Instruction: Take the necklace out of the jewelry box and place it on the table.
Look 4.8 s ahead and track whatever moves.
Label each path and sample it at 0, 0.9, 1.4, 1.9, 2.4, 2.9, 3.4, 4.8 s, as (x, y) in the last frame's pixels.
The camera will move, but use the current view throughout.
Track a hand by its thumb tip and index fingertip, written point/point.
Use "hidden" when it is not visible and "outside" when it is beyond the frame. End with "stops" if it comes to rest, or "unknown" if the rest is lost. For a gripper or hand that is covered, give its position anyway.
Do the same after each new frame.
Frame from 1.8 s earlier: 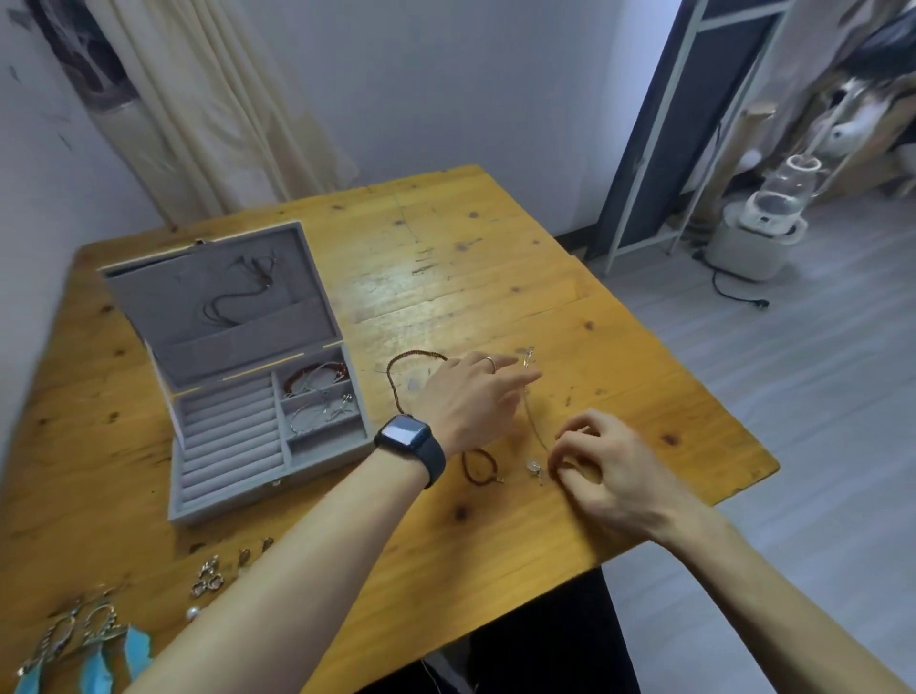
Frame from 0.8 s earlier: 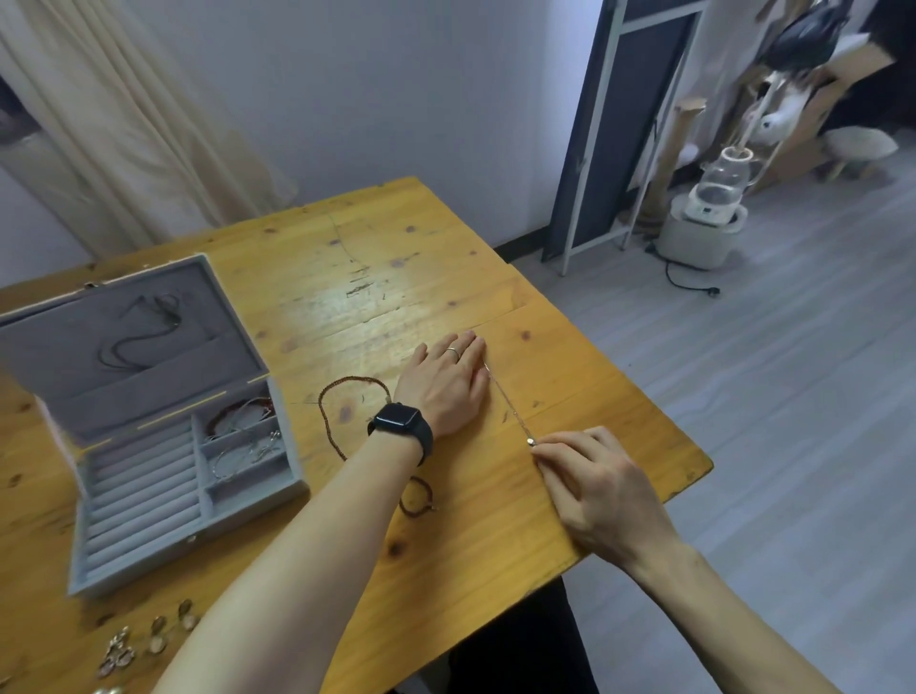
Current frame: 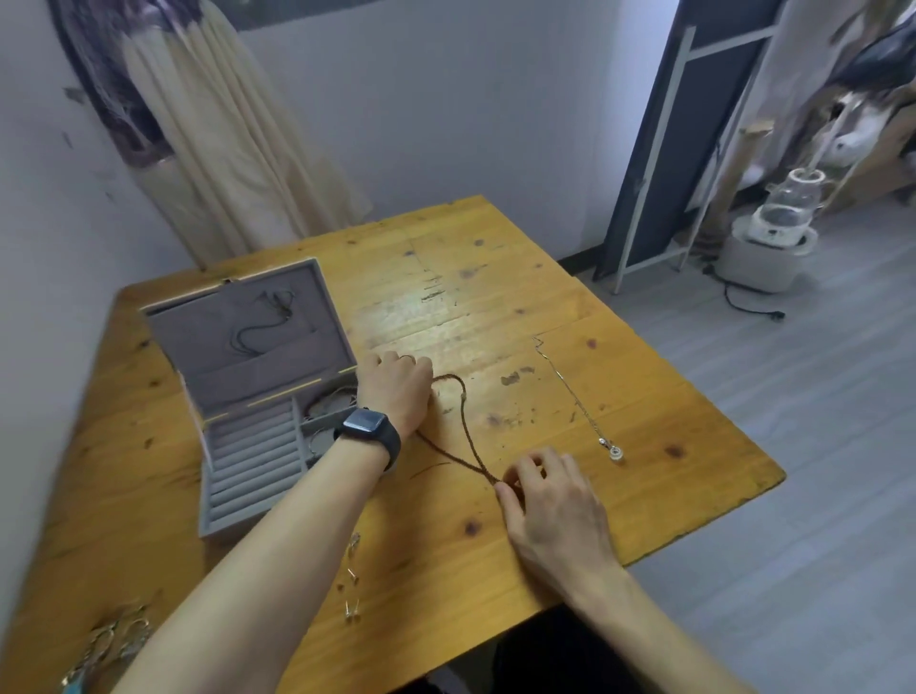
reddish-brown cord necklace: (465, 441) (540, 418) (529, 370) stops
black cord necklace with white pendant: (263, 323) (263, 323) (263, 323) (263, 323) (268, 303) (238, 261) (185, 217) (110, 208)
left hand: (408, 374)/(417, 379) (492, 332)/(498, 321) (478, 340)/(482, 327) (294, 389)/(297, 371) (245, 314)/(236, 311) (208, 279)/(227, 292) (158, 141)/(177, 144) outside/(79, 81)
right hand: (498, 487)/(512, 481) (591, 484)/(597, 484) (559, 466)/(560, 447) (364, 397)/(365, 380) (270, 305)/(286, 293) (245, 239)/(248, 244) (143, 112)/(159, 119) (286, 304)/(292, 332)

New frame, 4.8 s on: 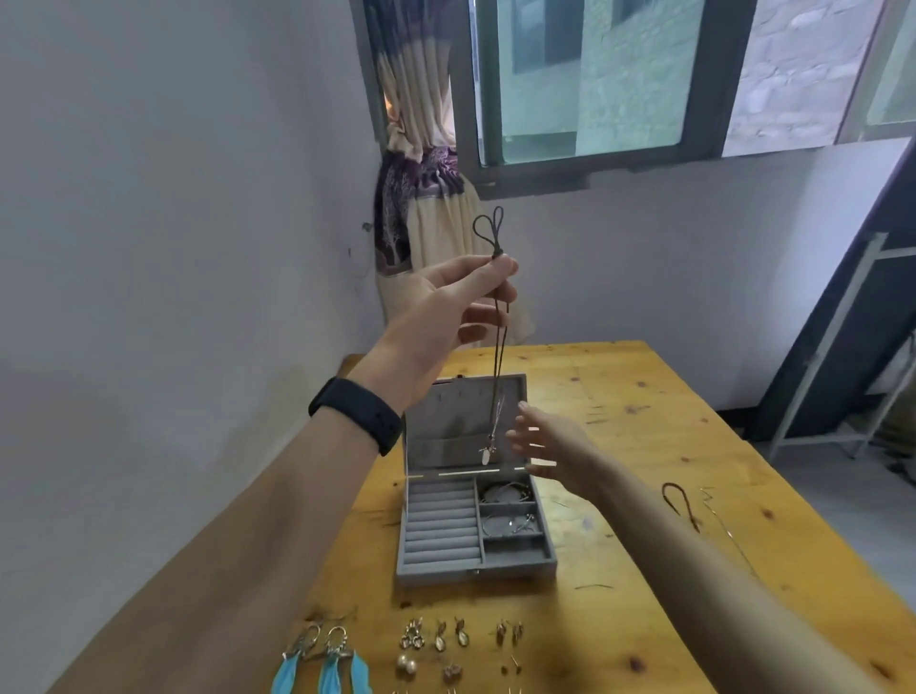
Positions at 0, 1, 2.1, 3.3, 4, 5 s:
black cord necklace with white pendant: (498, 341) (442, 380) (581, 462) (664, 515) (638, 581) (632, 568)
thin silver chain with small fishtail charm: (497, 422) (511, 415) (663, 573) hidden (689, 614) (684, 610)
left hand: (505, 265)/(510, 277) (440, 338)/(450, 347) (592, 398)/(607, 395) (699, 435)/(717, 433) (617, 487)/(622, 490) (621, 469)/(608, 449)
right hand: (518, 407)/(509, 428) (516, 352)/(508, 352) (675, 486)/(658, 495) (629, 604)/(632, 566) (658, 653)/(681, 660) (688, 645)/(695, 635)

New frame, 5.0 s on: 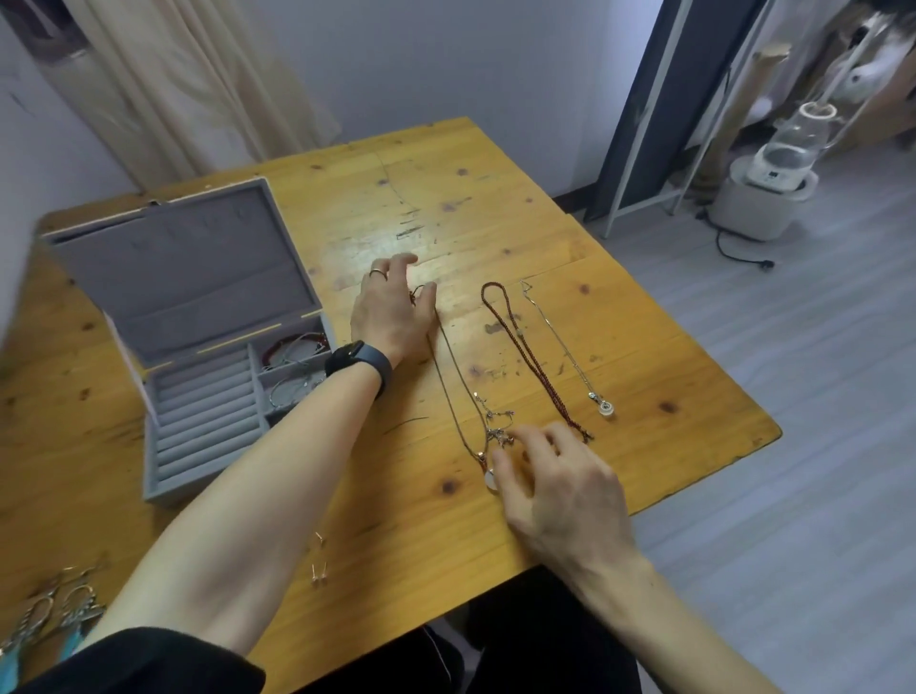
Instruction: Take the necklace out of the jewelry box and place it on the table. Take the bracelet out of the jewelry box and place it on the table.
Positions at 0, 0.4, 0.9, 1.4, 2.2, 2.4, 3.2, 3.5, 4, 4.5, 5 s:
black cord necklace with white pendant: (457, 385) (475, 385) (475, 385) (475, 385) (475, 385) (475, 385) (489, 380) (502, 373) (451, 354) stops
thin silver chain with small fishtail charm: (494, 419) (488, 416) (514, 425) (597, 316) (604, 334) (601, 335) (601, 343) stops
green cord bracelet with red beads: (296, 348) (296, 348) (296, 348) (296, 348) (296, 348) (296, 348) (296, 348) (296, 348) (296, 348) (296, 348) (276, 350)
left hand: (431, 282)/(416, 261) (469, 356)/(448, 309) (492, 343)/(472, 301) (582, 326)/(584, 344) (579, 271)/(576, 271) (566, 267)/(573, 271) (482, 317)/(460, 283) (487, 305)/(471, 272) (439, 348)/(436, 302) (239, 417)/(239, 380) (229, 401)/(235, 374)
right hand: (496, 454)/(506, 439) (496, 429)/(506, 422) (548, 418)/(543, 407) (629, 291)/(630, 284) (641, 382)/(638, 379) (640, 393)/(634, 386) (515, 481)/(510, 452) (528, 475)/(524, 438) (498, 473)/(489, 435) (323, 418)/(322, 388) (264, 343)/(311, 348)

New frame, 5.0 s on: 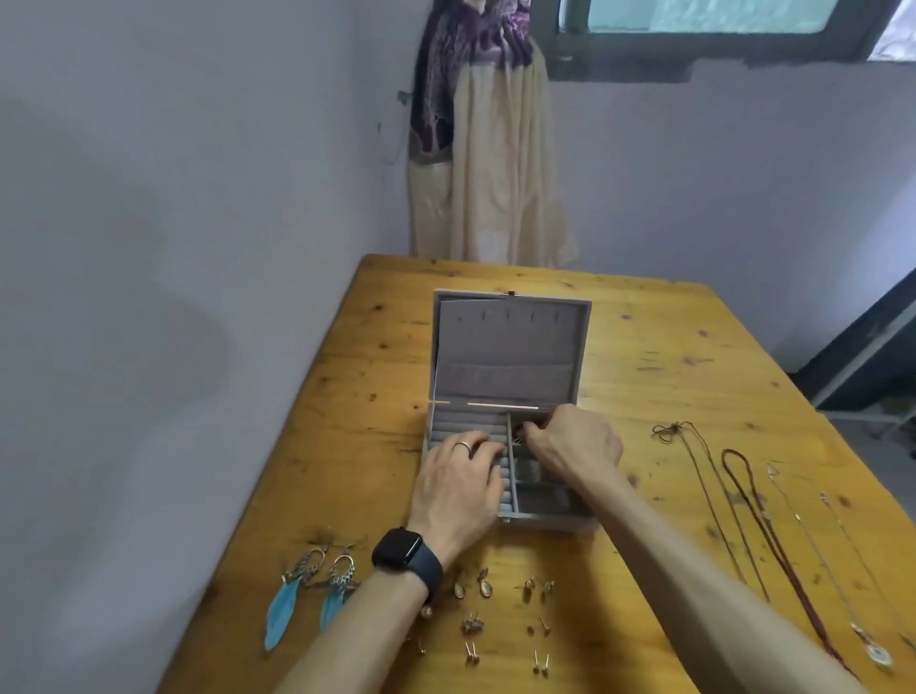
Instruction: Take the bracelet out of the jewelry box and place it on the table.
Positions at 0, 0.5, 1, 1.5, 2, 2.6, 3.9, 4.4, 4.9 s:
green cord bracelet with red beads: (527, 428) (598, 432) (663, 537) (654, 559) (641, 541) (640, 512) (651, 527) stops
red beaded bracelet: (539, 433) (539, 433) (547, 435) (559, 426) (586, 471) (601, 513) (595, 576) stops
left hand: (498, 459)/(501, 436) (520, 422)/(528, 410) (522, 417)/(531, 421) (552, 409)/(542, 411) (574, 444)/(580, 450) (593, 484)/(601, 488) (585, 547)/(571, 542) (575, 510)/(561, 505) (502, 460)/(499, 433)
right hand: (526, 420)/(552, 438) (608, 418)/(605, 430) (674, 506)/(665, 506) (661, 546)/(659, 534) (649, 513)/(640, 503) (650, 490)/(647, 483) (615, 563)/(617, 553) (616, 551)/(618, 538) (524, 476)/(527, 457)

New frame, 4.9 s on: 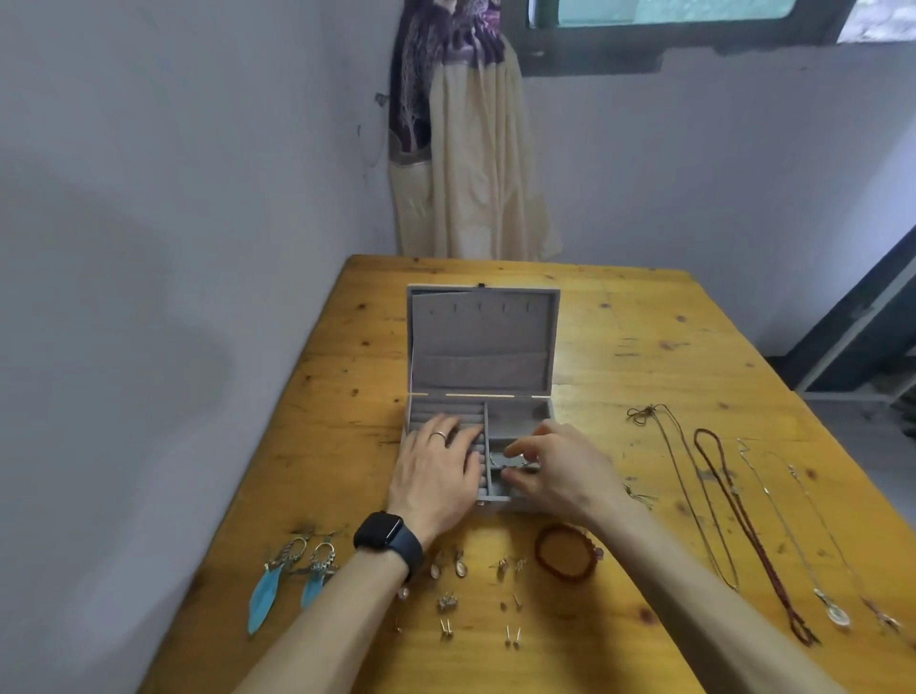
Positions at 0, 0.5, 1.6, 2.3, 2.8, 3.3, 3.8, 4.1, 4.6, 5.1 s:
thin chain bracelet with pink charm: (511, 462) (557, 434) (663, 602) (647, 577) (650, 586) stops
silver bangle with small bells: (531, 456) (531, 456) (544, 462) (602, 491) (608, 608) (602, 668) (596, 650) (606, 643) stops
left hand: (476, 447)/(475, 421) (477, 446)/(476, 420) (549, 434)/(539, 439) (613, 479)/(603, 482) (621, 578)/(615, 583) (584, 641)/(589, 630) outside outside/(554, 692) outside/(552, 686) (398, 598)/(400, 563)
right hand: (497, 461)/(501, 443) (540, 417)/(539, 430) (663, 571)/(651, 573) (653, 532)/(650, 526) (632, 614)/(623, 602) (640, 661)/(635, 644) (629, 655)/(633, 631) outside/(621, 661) (618, 693)/(620, 657) (513, 612)/(513, 580)

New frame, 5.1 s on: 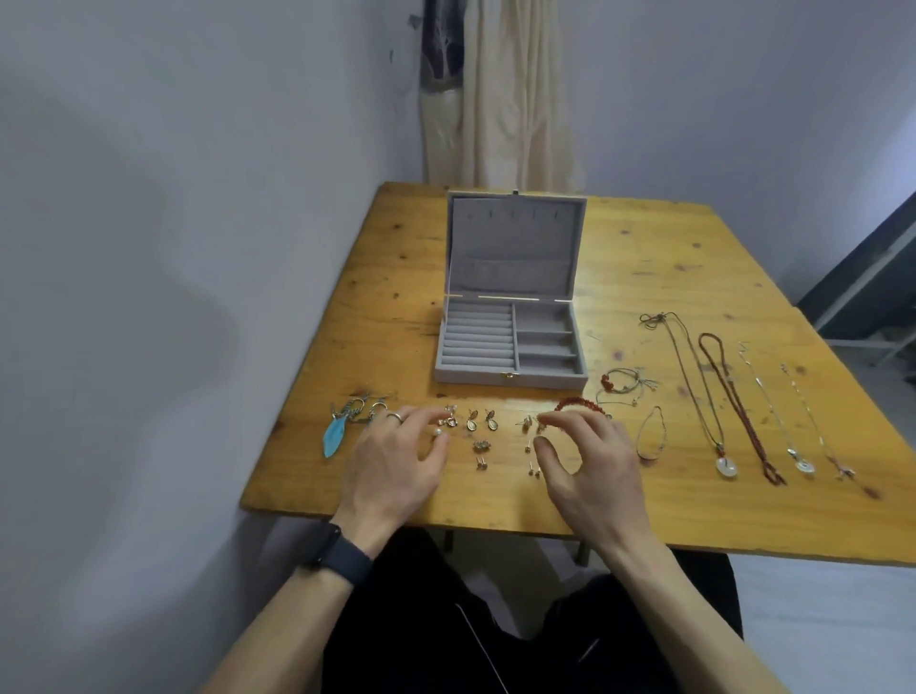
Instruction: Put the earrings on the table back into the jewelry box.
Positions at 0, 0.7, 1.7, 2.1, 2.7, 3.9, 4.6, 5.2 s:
oval drop earring: (471, 421) (468, 410) (489, 328) (494, 325) (500, 314) (501, 309) stops
oval drop earring: (491, 421) (487, 417) (508, 329) (509, 321) (509, 314) (509, 312) (505, 311) (505, 306)
left hand: (446, 432)/(446, 409) (484, 398)/(478, 395) (493, 312)/(496, 314) (498, 307)/(500, 313) (501, 298)/(497, 301) (499, 289)/(492, 292) (499, 303)/(497, 300) (480, 312)/(486, 307)
right hand: (538, 443)/(539, 420) (490, 403)/(490, 402) (512, 313)/(507, 315) (511, 301)/(505, 305) (512, 299)/(505, 304) (514, 299)/(505, 301) (508, 308)/(502, 308) (513, 342)/(510, 333)

